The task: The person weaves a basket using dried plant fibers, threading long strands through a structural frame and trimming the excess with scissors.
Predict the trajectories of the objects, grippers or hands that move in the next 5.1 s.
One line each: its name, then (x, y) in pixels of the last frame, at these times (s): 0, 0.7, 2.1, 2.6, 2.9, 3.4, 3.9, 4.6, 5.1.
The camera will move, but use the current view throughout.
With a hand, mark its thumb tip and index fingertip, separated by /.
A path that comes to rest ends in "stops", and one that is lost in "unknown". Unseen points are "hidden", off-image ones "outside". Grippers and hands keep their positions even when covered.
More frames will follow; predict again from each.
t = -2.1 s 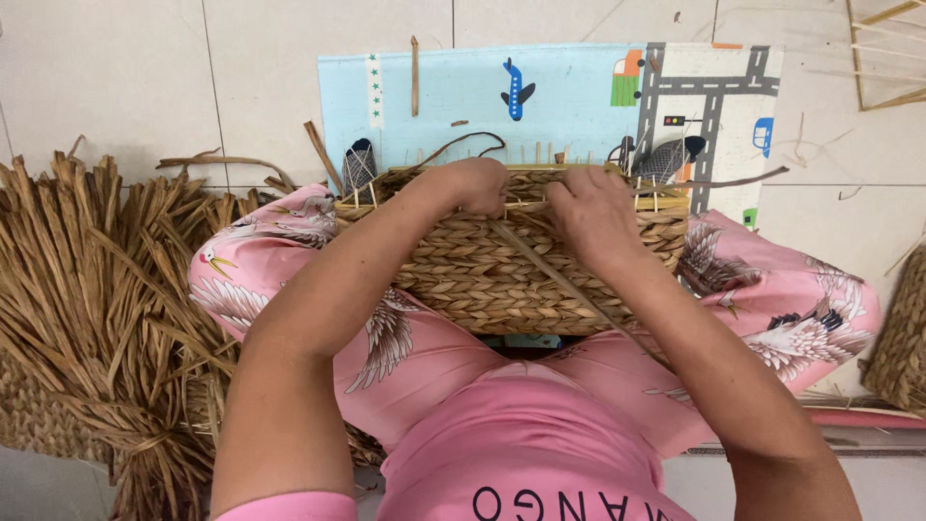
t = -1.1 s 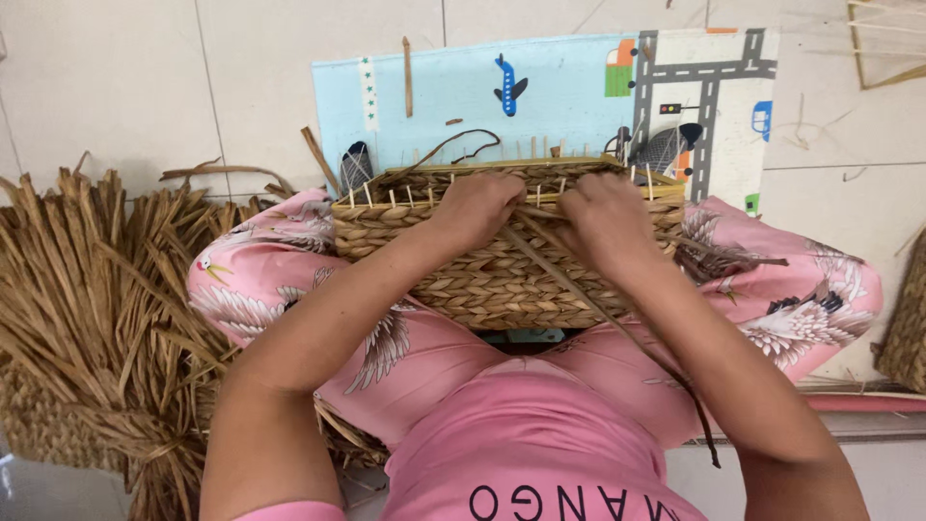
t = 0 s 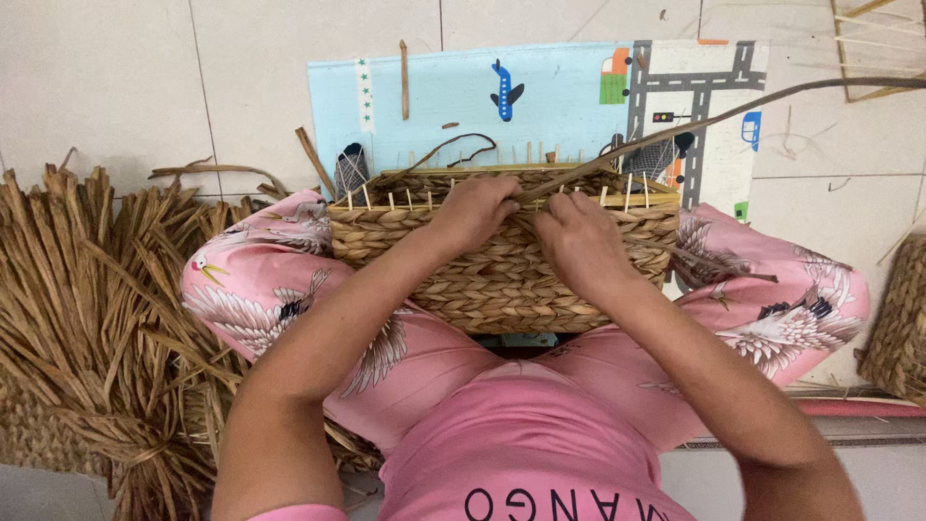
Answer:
dried fiber weaving strand: (694, 126) (609, 333) (703, 295) (660, 278) (657, 290) (573, 294) (692, 217) (654, 283) (774, 268)
left hand: (516, 211)/(515, 208) (526, 208)/(523, 203) (537, 209)/(532, 200) (534, 217)/(538, 208) (532, 209)/(544, 195) (534, 207)/(529, 208) (542, 212)/(544, 205) stops
right hand: (544, 223)/(540, 218) (573, 205)/(575, 193) (576, 226)/(576, 214) (552, 214)/(540, 208) (557, 230)/(557, 215) (567, 225)/(570, 218) (576, 240)/(581, 236) (559, 223)/(556, 219) (603, 205)/(609, 200)

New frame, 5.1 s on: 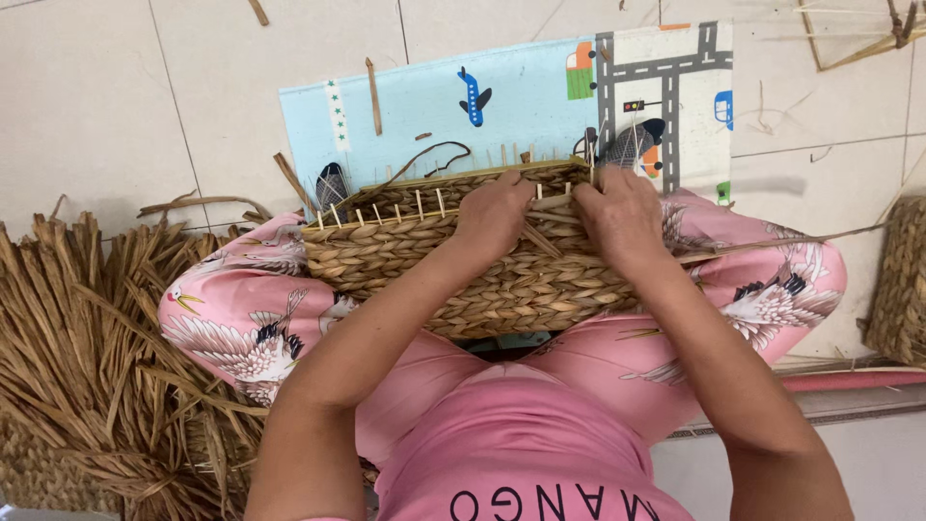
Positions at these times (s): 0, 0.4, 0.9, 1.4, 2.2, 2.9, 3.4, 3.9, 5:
dried fiber weaving strand: (752, 246) (767, 242) (727, 198) (645, 148) (655, 125) (600, 271) (642, 217) (736, 187) (650, 206)
left hand: (519, 205)/(522, 204) (528, 199)/(529, 184) (527, 216)/(534, 206) (538, 204)/(531, 198) (521, 217)/(527, 210) (533, 208)/(528, 209) (547, 223)/(545, 212) (548, 209)/(548, 203) (549, 209)/(556, 197)
right hand: (577, 199)/(582, 193) (584, 216)/(596, 213) (596, 209)/(601, 206) (569, 242)/(563, 228) (552, 207)/(537, 197) (590, 213)/(592, 207) (546, 260)/(567, 239) (607, 181)/(603, 178) (591, 215)/(591, 207)

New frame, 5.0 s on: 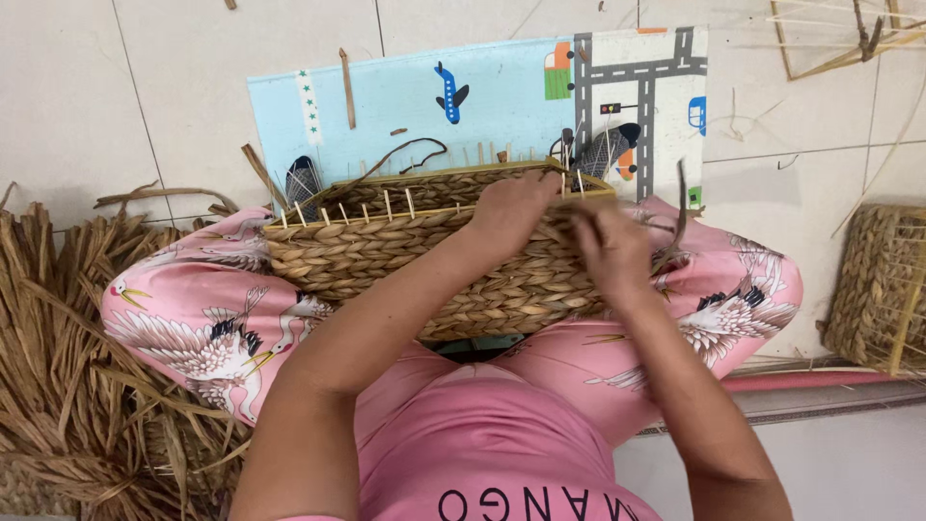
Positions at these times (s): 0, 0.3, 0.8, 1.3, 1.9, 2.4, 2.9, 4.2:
dried fiber weaving strand: (629, 211) (682, 164) (568, 238) (710, 178) (713, 150) (661, 204) (664, 213) (606, 226)
left hand: (530, 211)/(538, 199) (527, 220)/(537, 207) (535, 205)/(542, 199) (548, 216)/(548, 210) (543, 206)/(552, 200) (557, 194)/(556, 202) (566, 205)/(567, 203) (564, 215)/(577, 196)
right hand: (571, 219)/(572, 211) (576, 205)/(580, 197) (582, 216)/(592, 211) (594, 206)/(607, 182) (565, 222)/(564, 216) (596, 207)/(602, 200) (586, 240)/(599, 226) (623, 202)/(629, 181)

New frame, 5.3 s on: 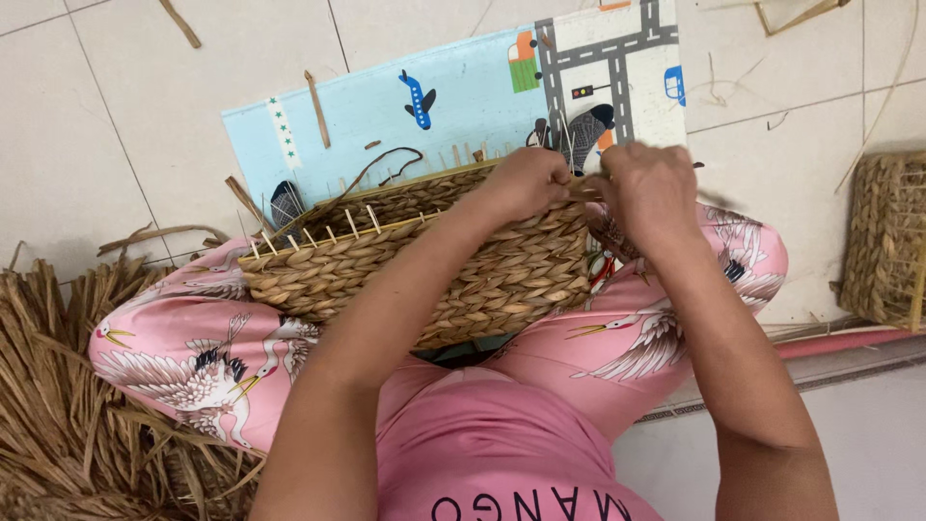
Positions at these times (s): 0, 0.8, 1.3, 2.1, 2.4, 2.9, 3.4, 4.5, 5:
dried fiber weaving strand: (593, 185) (714, 170) (593, 192) (716, 221) (701, 231) (683, 189) (591, 200) (617, 176) (608, 167)
left hand: (568, 198)/(561, 186) (560, 182)/(563, 175) (553, 189)/(548, 190) (544, 193)/(543, 200) (538, 193)/(543, 193) (549, 197)/(552, 196) (562, 197)/(552, 195) (563, 166)/(550, 173) (578, 179)/(581, 177)
right hand: (595, 186)/(610, 177) (584, 197)/(583, 189) (565, 194)/(567, 188) (570, 199)/(575, 189) (578, 206)/(584, 194) (584, 193)/(578, 181) (579, 202)/(571, 183) (651, 166)/(661, 170) (643, 164)/(643, 164)

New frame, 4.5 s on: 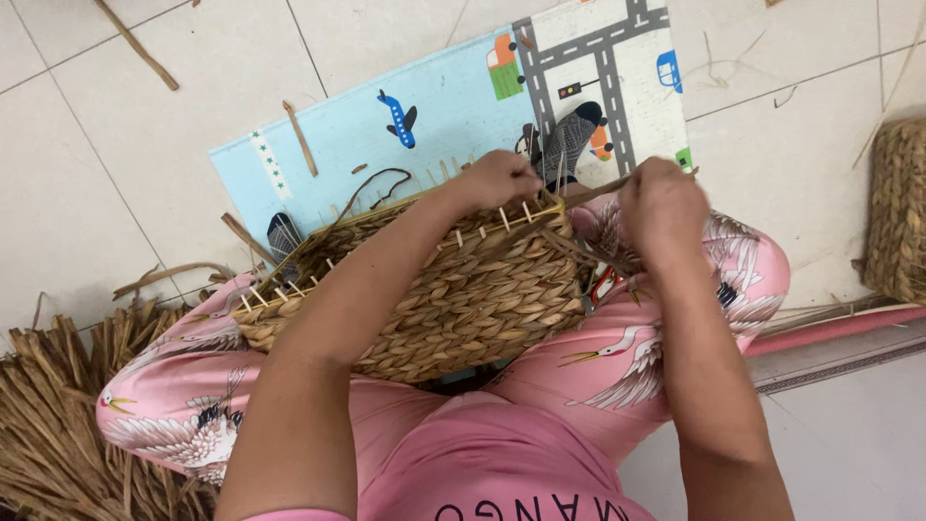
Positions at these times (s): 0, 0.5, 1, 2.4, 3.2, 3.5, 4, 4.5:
woven rectangular basket: (414, 287) (412, 289) (416, 289) (402, 293) (412, 305) (395, 321) (325, 401) (324, 370)
dried fiber weaving strand: (600, 191) (591, 181) (721, 132) (630, 180) (396, 414) (386, 438) (343, 454) (386, 455)
left hand: (544, 184)/(532, 191) (560, 197)/(563, 193) (573, 194)/(570, 186) (526, 198)/(523, 184) (288, 381)/(287, 357) (279, 376)/(280, 365) (284, 372)/(277, 362) (300, 355)/(299, 346)
right hand: (634, 178)/(645, 181) (627, 175)/(626, 175) (780, 110)/(783, 114) (627, 145)/(656, 113) (482, 98)/(506, 31) (511, 160)/(532, 99) (506, 300)/(518, 249) (538, 382)/(513, 356)

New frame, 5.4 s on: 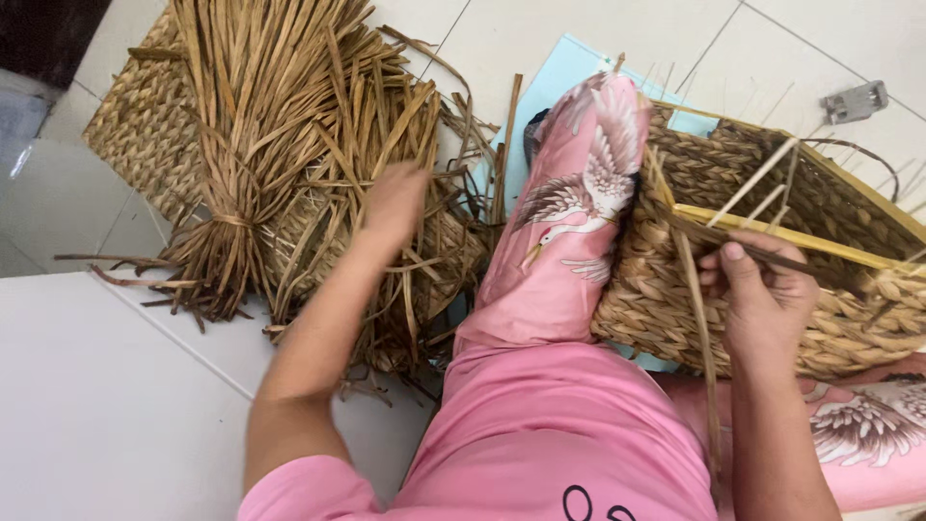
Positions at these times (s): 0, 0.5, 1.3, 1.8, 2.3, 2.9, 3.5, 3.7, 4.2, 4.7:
long tan dried fiber strand: hidden hidden hidden (376, 165) (290, 187) (644, 344) (709, 389) (729, 383) (795, 441) (808, 450)
left hand: (419, 188)/(430, 170) (339, 204)/(334, 213) (232, 181)/(173, 166) (410, 204)/(404, 210) (222, 200)/(224, 189) (518, 269)/(523, 274) (485, 217)/(497, 207) (559, 243)/(556, 226) (647, 317)/(657, 305) (651, 238)/(657, 231)
right hand: (733, 246)/(738, 238) (734, 230)/(737, 220) (752, 266)/(746, 254) (765, 300)/(759, 299) (651, 329)/(643, 325) (731, 421)/(717, 390) (925, 483)/outside (814, 437)/(855, 414) (701, 359)/(716, 344) (694, 326)/(713, 314)

